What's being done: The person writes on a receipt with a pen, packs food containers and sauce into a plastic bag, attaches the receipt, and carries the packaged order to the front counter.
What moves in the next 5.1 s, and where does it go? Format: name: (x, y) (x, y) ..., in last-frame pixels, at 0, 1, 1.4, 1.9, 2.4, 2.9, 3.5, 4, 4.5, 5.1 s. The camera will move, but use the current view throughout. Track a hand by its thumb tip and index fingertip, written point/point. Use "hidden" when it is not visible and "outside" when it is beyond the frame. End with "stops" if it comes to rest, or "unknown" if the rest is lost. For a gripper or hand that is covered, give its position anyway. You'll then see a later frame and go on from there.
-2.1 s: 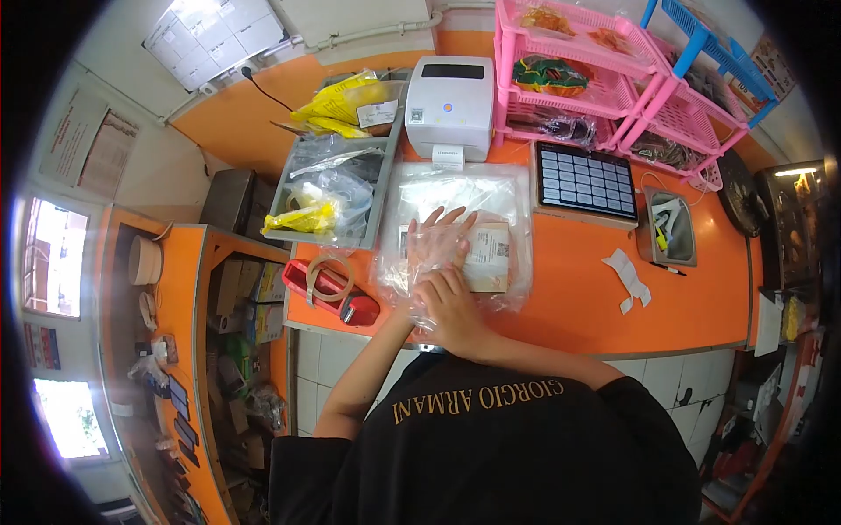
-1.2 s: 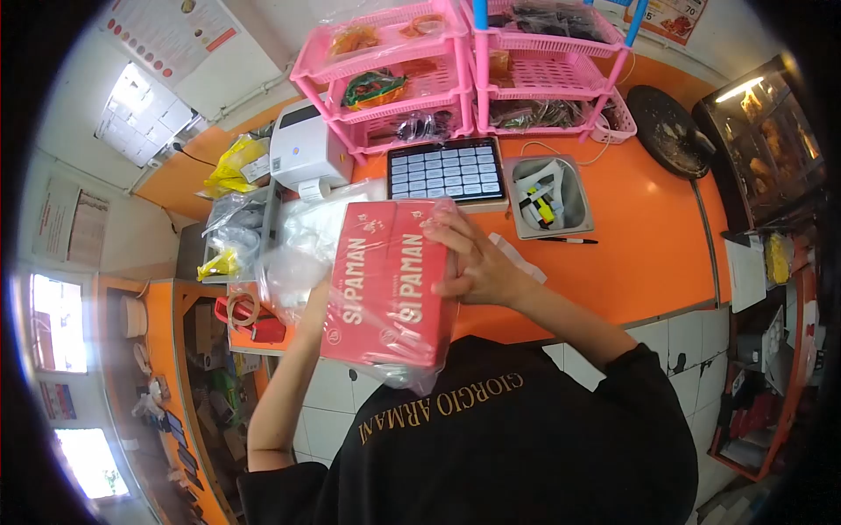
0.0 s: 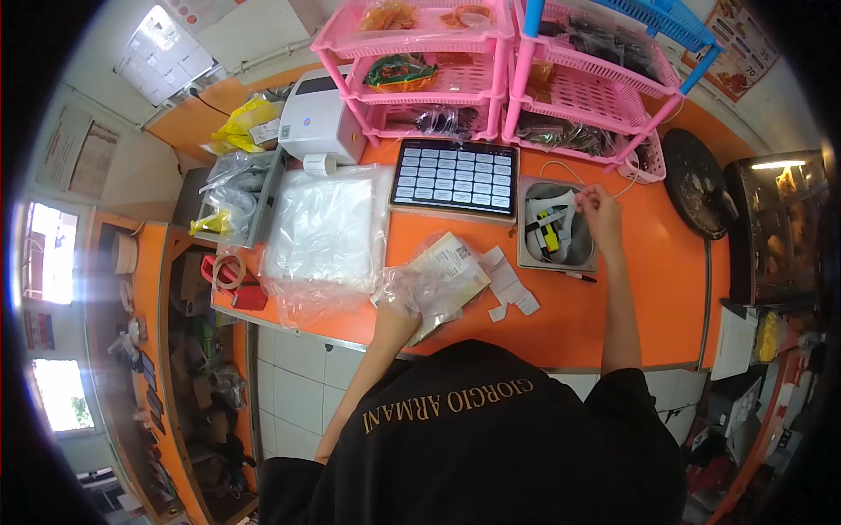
red food boxes in clear plastic bag: (434, 285) (432, 280) (440, 279) (440, 276) (438, 281) (435, 281) (437, 277) (438, 282) (450, 286) (451, 304)
left hand: (420, 289)/(417, 276) (425, 305)/(429, 292) (422, 301)/(418, 285) (426, 286)/(416, 283) (427, 287)/(419, 286) (424, 288)/(421, 291) (423, 289)/(422, 287) (434, 310)/(426, 287) (432, 315)/(425, 292) (318, 169)/(297, 156)
right hand: (577, 195)/(583, 193) (448, 284)/(458, 281) (453, 294)/(456, 286) (436, 305)/(431, 299) (477, 258)/(474, 257) (436, 284)/(437, 277) (440, 296)/(445, 296) (445, 290)/(442, 280) (452, 276)/(451, 265) (322, 177)/(313, 156)

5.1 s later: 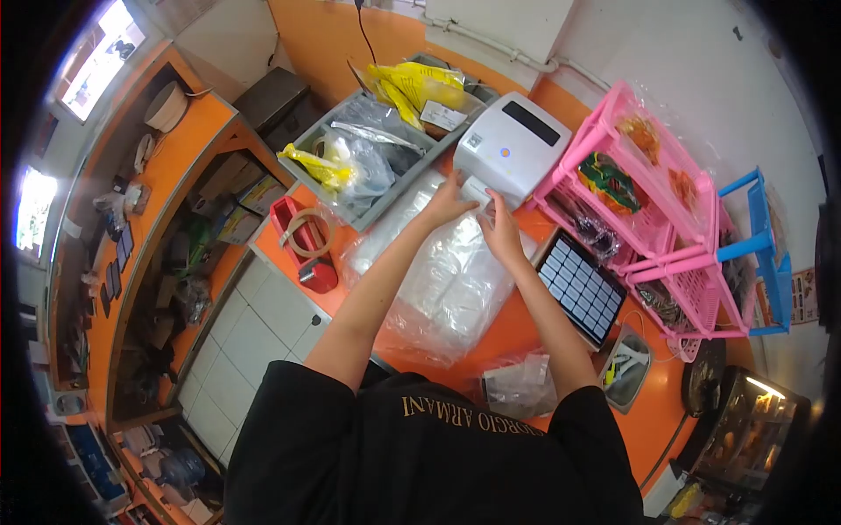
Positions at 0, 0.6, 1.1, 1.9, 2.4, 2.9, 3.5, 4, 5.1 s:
printed white receipt: (477, 193) (474, 201) (482, 206) (499, 282) (484, 427) (543, 450) (572, 458) hidden (583, 432)
black and white pen: (600, 401) (600, 401) (600, 401) (600, 401) (600, 401) (600, 401) (603, 416) (622, 442) (604, 430)
left hand: (477, 200)/(458, 166) (455, 180)/(463, 170) (465, 177)/(479, 159) (484, 274)/(487, 243) (480, 423)/(477, 422) (539, 461)/(527, 462) (566, 454)/(564, 450) (591, 438)/(594, 432) (584, 436)/(588, 420)
right hand: (480, 214)/(488, 188) (470, 191)/(470, 196) (474, 197)/(481, 196) (508, 276)/(502, 267) (550, 386)/(568, 359) (600, 414)/(606, 402) (590, 414)/(595, 407) (618, 440)/(626, 428) (594, 411)/(598, 416)

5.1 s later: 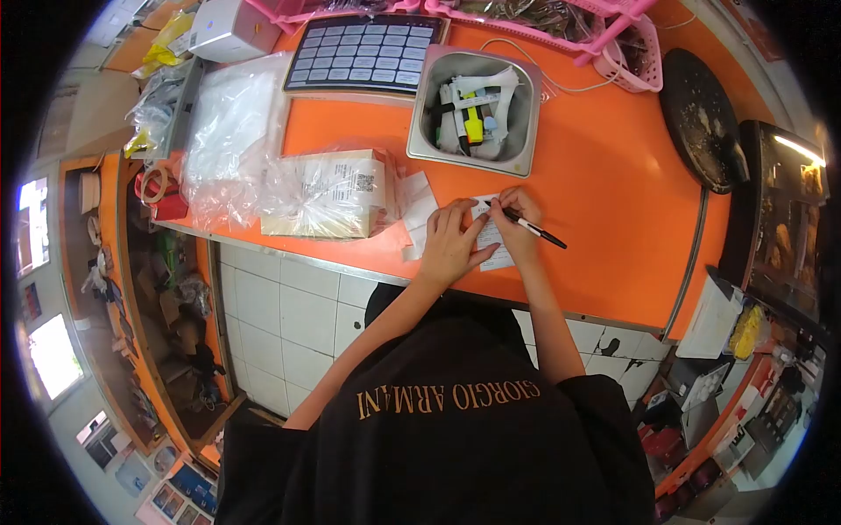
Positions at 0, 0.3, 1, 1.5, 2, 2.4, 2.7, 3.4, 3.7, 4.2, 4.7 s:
black and white pen: (531, 227) (527, 226) (526, 228) (524, 230) (528, 229) (525, 229) (532, 227) (530, 226) (531, 225) (534, 225) (553, 205)
right hand: (492, 198)/(503, 204) (491, 199)/(503, 207) (492, 199)/(503, 206) (492, 200)/(503, 207) (496, 198)/(505, 208) (495, 199)/(504, 207) (499, 198)/(507, 206) (498, 198)/(506, 206) (500, 195)/(508, 207) (502, 196)/(509, 207) (510, 218)/(527, 211)

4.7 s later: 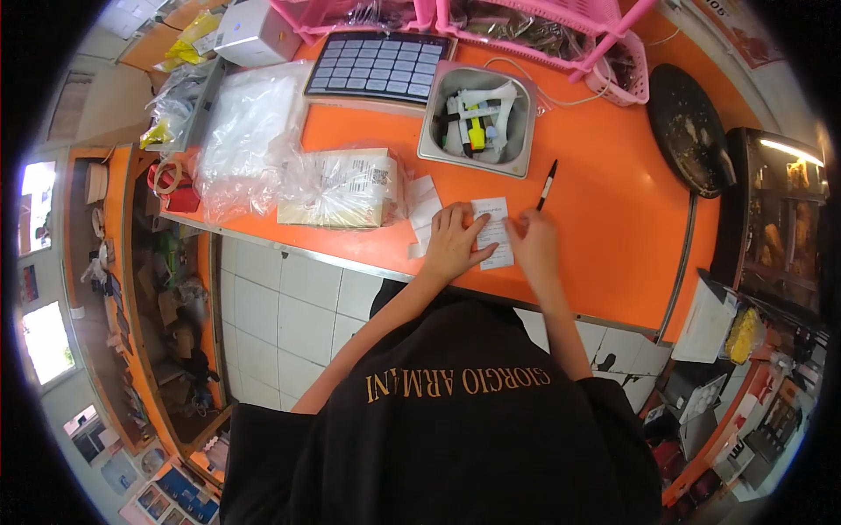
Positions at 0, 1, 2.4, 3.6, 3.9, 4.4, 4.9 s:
printed white receipt: (493, 232) (499, 228) (456, 252) (461, 257) (466, 251) (462, 248) (476, 222)
left hand: (492, 243)/(486, 214) (486, 231)/(486, 220) (451, 233)/(448, 223) (453, 241)/(452, 230) (456, 241)/(455, 232) (454, 237)/(452, 230) (363, 204)/(361, 198)
right hand: (509, 217)/(524, 212) (496, 240)/(506, 231) (470, 242)/(471, 230) (471, 248)/(473, 236) (478, 245)/(479, 234) (475, 246)/(475, 237) (492, 216)/(494, 210)

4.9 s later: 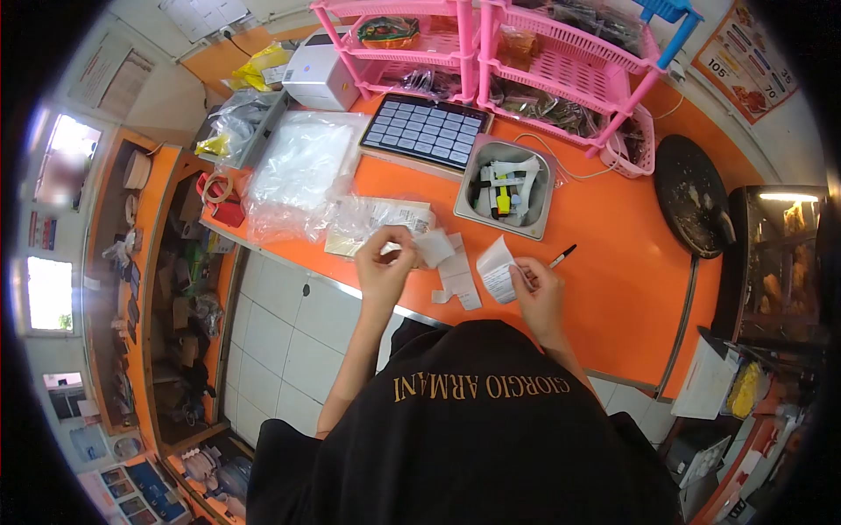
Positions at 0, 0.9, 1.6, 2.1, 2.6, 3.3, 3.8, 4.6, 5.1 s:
red food boxes in clear plastic bag: (378, 223) (378, 223) (378, 223) (385, 234) (263, 318) (176, 364) (147, 283) (127, 229) (134, 224)
printed white receipt: (498, 270) (492, 279) (462, 282) (453, 286) (397, 226) (245, 328) (203, 257) (155, 214) (151, 197)
strip of white backing paper: (456, 276) (456, 276) (448, 264) (442, 264) (362, 234) (217, 325) (180, 248) (139, 205) (135, 197)
small white sticker label: (432, 247) (389, 249) (388, 253) (392, 251) hidden hidden hidden (129, 229) (128, 227)
left hand: (410, 243)/(409, 238) (404, 269)/(401, 263) (391, 281)/(368, 255) (367, 207)/(363, 202) (245, 306)/(253, 297) (157, 349)/(168, 349) (135, 294)/(140, 291) (111, 231)/(112, 230) (120, 246)/(123, 245)
right hand: (511, 266)/(513, 261) (501, 271)/(503, 270) (459, 270)/(476, 256) (445, 267)/(457, 251) (387, 237)/(397, 222) (229, 330)/(235, 329) (192, 253)/(196, 251) (148, 204)/(153, 201) (145, 196)/(152, 191)

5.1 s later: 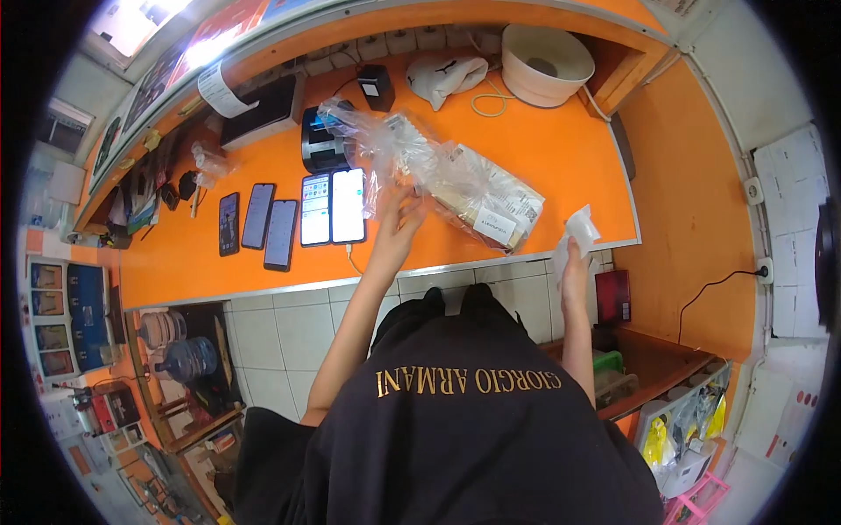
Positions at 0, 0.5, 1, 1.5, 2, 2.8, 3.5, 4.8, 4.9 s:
red food boxes in clear plastic bag: (486, 199) (486, 199) (486, 199) (486, 199) (484, 190) outside outside outside outside
printed white receipt: (572, 249) (518, 250) (502, 280) (435, 221) (452, 181) hidden hidden hidden hidden
strip of white backing paper: (580, 232) (518, 233) (502, 280) (435, 221) (452, 181) hidden hidden hidden hidden
left hand: (422, 202)/(417, 187) (514, 257)/(510, 232) (496, 271)/(500, 256) (434, 232)/(424, 196) (333, 191)/(322, 152) (285, 224)/(293, 222) (336, 223)/(343, 229) (564, 227)/(564, 216) (554, 234)/(555, 222)
right hand: (573, 236)/(575, 227) (516, 249)/(514, 227) (522, 294)/(514, 275) (455, 237)/(440, 218) (451, 171)/(463, 146) unknown

